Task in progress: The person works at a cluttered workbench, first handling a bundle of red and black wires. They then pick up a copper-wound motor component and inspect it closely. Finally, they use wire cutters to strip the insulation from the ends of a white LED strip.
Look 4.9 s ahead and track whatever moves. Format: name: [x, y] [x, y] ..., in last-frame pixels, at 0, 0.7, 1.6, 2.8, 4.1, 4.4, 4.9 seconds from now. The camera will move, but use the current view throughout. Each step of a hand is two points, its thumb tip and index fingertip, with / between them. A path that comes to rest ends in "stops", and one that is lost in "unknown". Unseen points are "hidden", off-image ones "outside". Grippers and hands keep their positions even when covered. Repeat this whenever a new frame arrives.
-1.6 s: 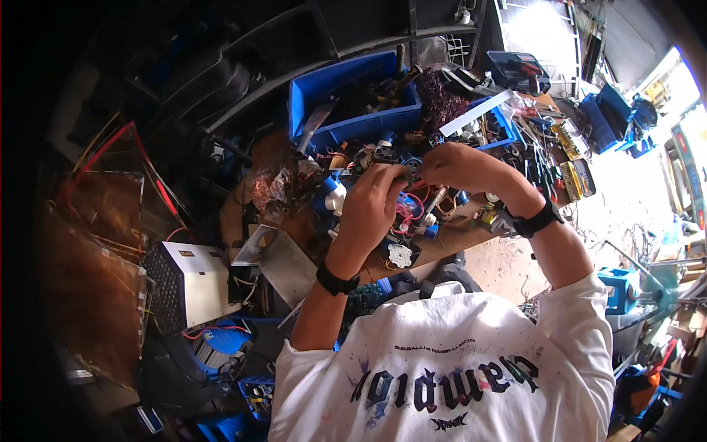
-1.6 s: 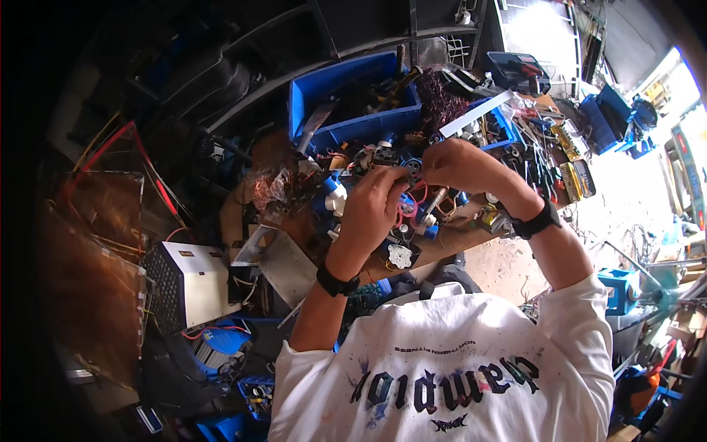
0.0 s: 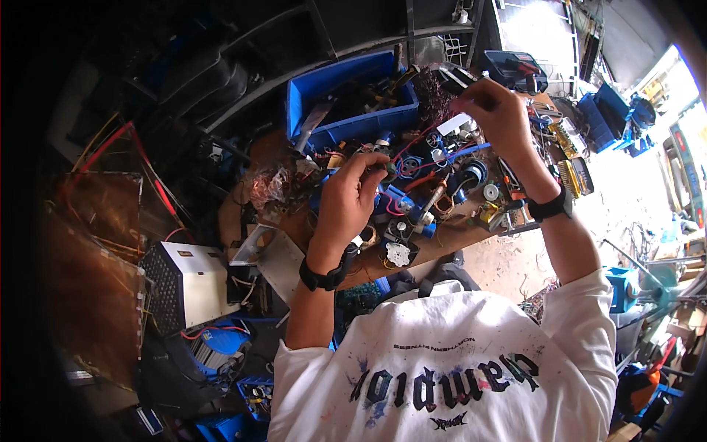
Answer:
green ferrite ring: [389, 172] [368, 171] [378, 185] [394, 170] [398, 169] [357, 169] [386, 161]
red and black wire bundle: [414, 149] [407, 149] [417, 161] [406, 181] [402, 174] stops
left hand: [382, 172]/[383, 161] [367, 168]/[367, 158] [371, 177]/[375, 171] [390, 179]/[388, 164] [398, 176]/[395, 163] [361, 173]/[359, 163] [385, 167]/[380, 154]
right hand: [459, 105]/[464, 101] [488, 100]/[496, 105] [490, 159]/[486, 132] [414, 164]/[406, 156] [411, 168]/[410, 162] [455, 131]/[440, 141] [408, 152]/[409, 150]

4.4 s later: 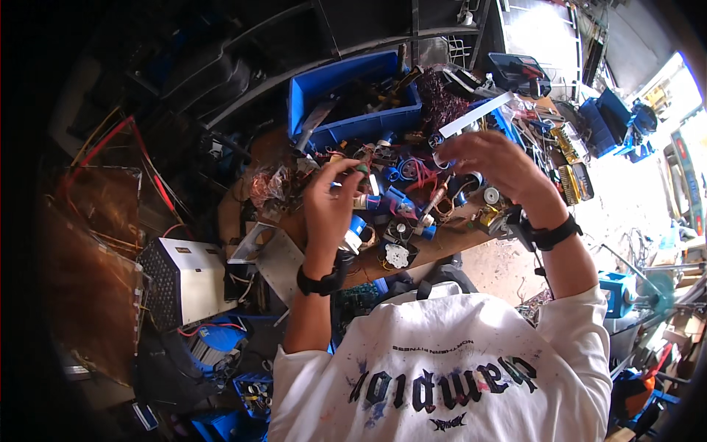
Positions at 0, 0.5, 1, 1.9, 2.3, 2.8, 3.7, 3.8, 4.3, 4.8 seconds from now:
green ferrite ring: [361, 170] [391, 164] [390, 164] [391, 174] [394, 182] [394, 175] [386, 168] [369, 171] [391, 167] [403, 157]
red and black wire bundle: [414, 173] [410, 176] [399, 181] [408, 178] [420, 183] [423, 176] [415, 146] [410, 149] [425, 127] [417, 175]
left hand: [366, 174]/[364, 164] [390, 170]/[385, 156] [388, 172]/[386, 158] [388, 179]/[388, 167] [387, 183]/[389, 172] [391, 178]/[391, 166] [379, 172]/[380, 158] [364, 172]/[368, 159] [383, 172]/[386, 151] [399, 169]/[390, 147]
right hand: [462, 136]/[446, 145] [413, 155]/[414, 153] [401, 161]/[401, 163] [458, 158]/[456, 138] [477, 167]/[469, 148] [481, 147]/[476, 127] [518, 96]/[513, 106] [518, 104]/[524, 108] [493, 151]/[490, 110] [421, 154]/[418, 141]

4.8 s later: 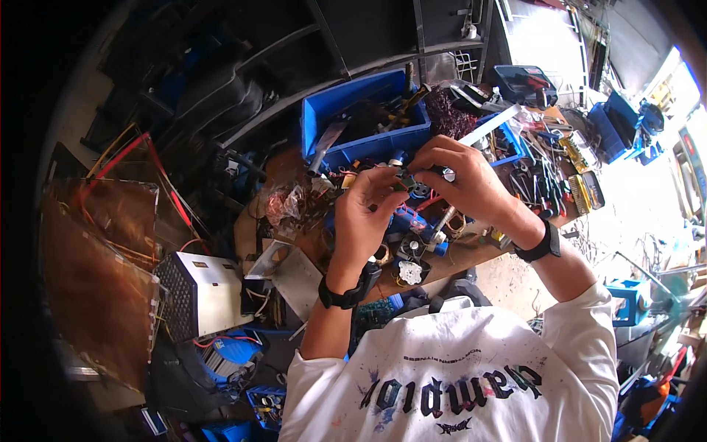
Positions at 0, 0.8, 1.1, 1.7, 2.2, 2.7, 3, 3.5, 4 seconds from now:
green ferrite ring: [407, 181] [408, 183] [405, 185] [404, 189] [398, 182] [404, 183] [385, 181] [380, 187] [375, 194]
red and black wire bundle: [420, 199] [423, 197] [431, 203] [426, 215] [421, 209] [417, 212] [402, 190] [408, 178] [410, 171]
left hand: [403, 193]/[394, 172] [402, 194]/[390, 168] [399, 191]/[392, 175] [397, 193]/[389, 176] [398, 189]/[389, 170] [403, 186]/[401, 172] [384, 184]/[384, 176] [375, 190]/[378, 183] [371, 196]/[374, 190]
right hand: [423, 179]/[419, 166] [426, 169]/[418, 163] [419, 174]/[412, 169] [409, 182]/[406, 173] [410, 184]/[415, 175] [427, 156]/[427, 150] [458, 129]/[466, 125] [497, 128]/[504, 124] [534, 100]/[537, 99]

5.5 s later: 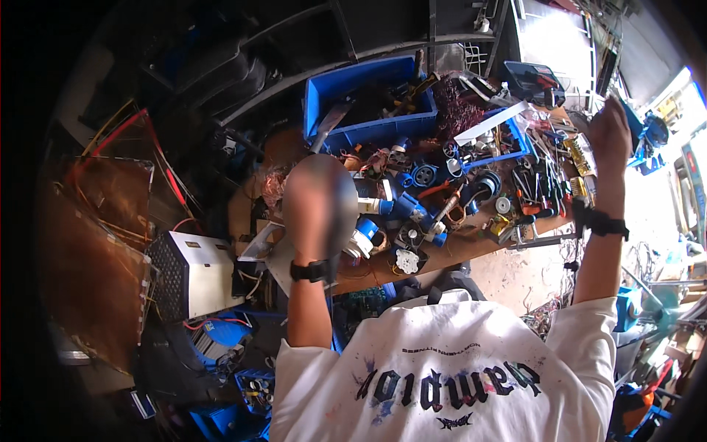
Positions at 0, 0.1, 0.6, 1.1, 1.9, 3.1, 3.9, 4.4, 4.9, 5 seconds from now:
green ferrite ring: hidden [284, 184] [315, 197] [396, 156] [445, 142] [426, 215] [331, 254] [317, 235] [312, 241] [297, 249]
red and black wire bundle: [442, 127] [464, 159] [530, 285] [550, 346] [591, 299] hidden hidden hidden hidden hidden
left hand: [314, 176]/[318, 173] [285, 181]/[288, 177] [314, 199]/[316, 185] [395, 153]/[398, 146] [443, 139]/[445, 132] [423, 222]/[413, 198] [326, 252]/[325, 249] [311, 226]/[315, 225] [307, 232]/[307, 230] [293, 243]/[292, 239]
right hand: [600, 121]/[599, 108] [622, 135]/[618, 117] [671, 229]/[668, 220] [559, 340]/[557, 338] [598, 298]/[597, 297] [582, 252]/[578, 252] [579, 282]/[576, 282] [566, 311]/[564, 311] stops

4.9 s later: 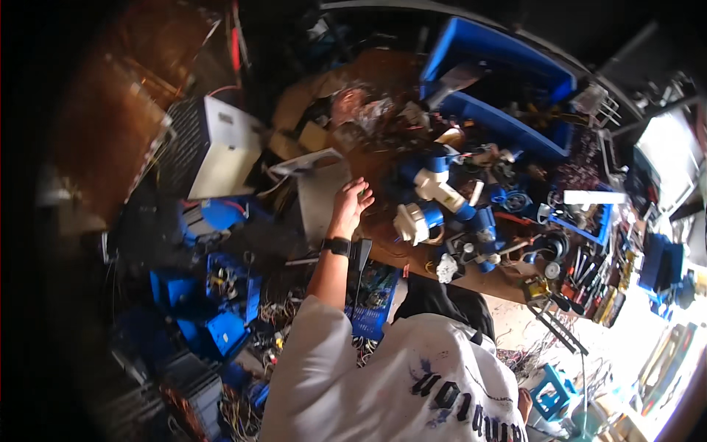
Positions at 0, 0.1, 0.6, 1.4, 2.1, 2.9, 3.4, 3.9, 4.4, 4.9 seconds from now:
green ferrite ring: [360, 196] [337, 194] [348, 183] [360, 170] hidden hidden hidden hidden hidden hidden
left hand: [359, 184]/[360, 179] [337, 186]/[337, 180] [351, 184]/[353, 183] [352, 166]/[354, 166] [363, 172]/[361, 178] [488, 236]/[489, 226] [525, 254]/[526, 245] [523, 249]/[522, 245] [530, 262]/[530, 259] [511, 261]/[517, 258]
right hand: [526, 387]/[525, 384] [528, 386]/[526, 383] [542, 378]/[539, 375] [534, 385]/[532, 383] [525, 393]/[525, 392] [513, 376]/[512, 373] [517, 371]/[515, 370] [519, 370]/[515, 368] [518, 365]/[515, 363] [512, 369]/[508, 367]

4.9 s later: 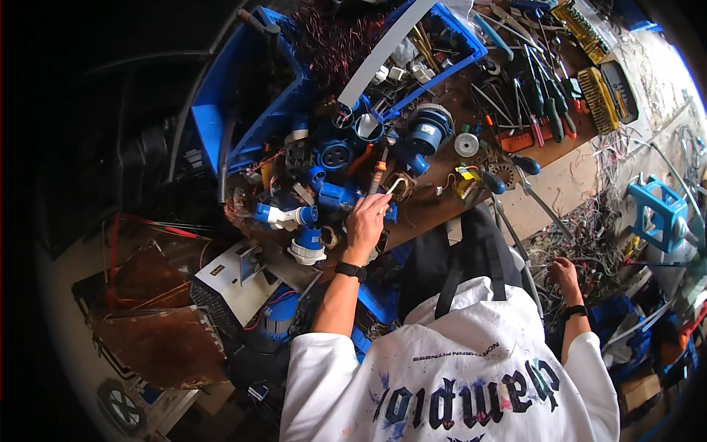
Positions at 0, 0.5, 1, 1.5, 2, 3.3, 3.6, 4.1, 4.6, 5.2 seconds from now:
copper-wound motor stator with white cable: [399, 186] [394, 196] [365, 187] [290, 231] [248, 325] [234, 344] [237, 349] [241, 352] [241, 357] [237, 356]
left hand: [385, 206]/[389, 195] [367, 213]/[367, 206] [329, 215]/[332, 209] [235, 256]/[241, 244] [164, 362]/[170, 346] [259, 389]/[191, 349] [262, 389]/[199, 351] [265, 388]/[206, 353] [244, 399]/[207, 333] [234, 399]/[210, 329]
right hand: [554, 261]/[551, 259] [553, 261]/[549, 259] [541, 261]/[538, 258] [467, 261]/[465, 252] [271, 337]/[249, 278] [238, 382]/[223, 318] [240, 388]/[225, 329] [241, 395]/[227, 334] [259, 402]/[228, 353] [255, 403]/[227, 353]

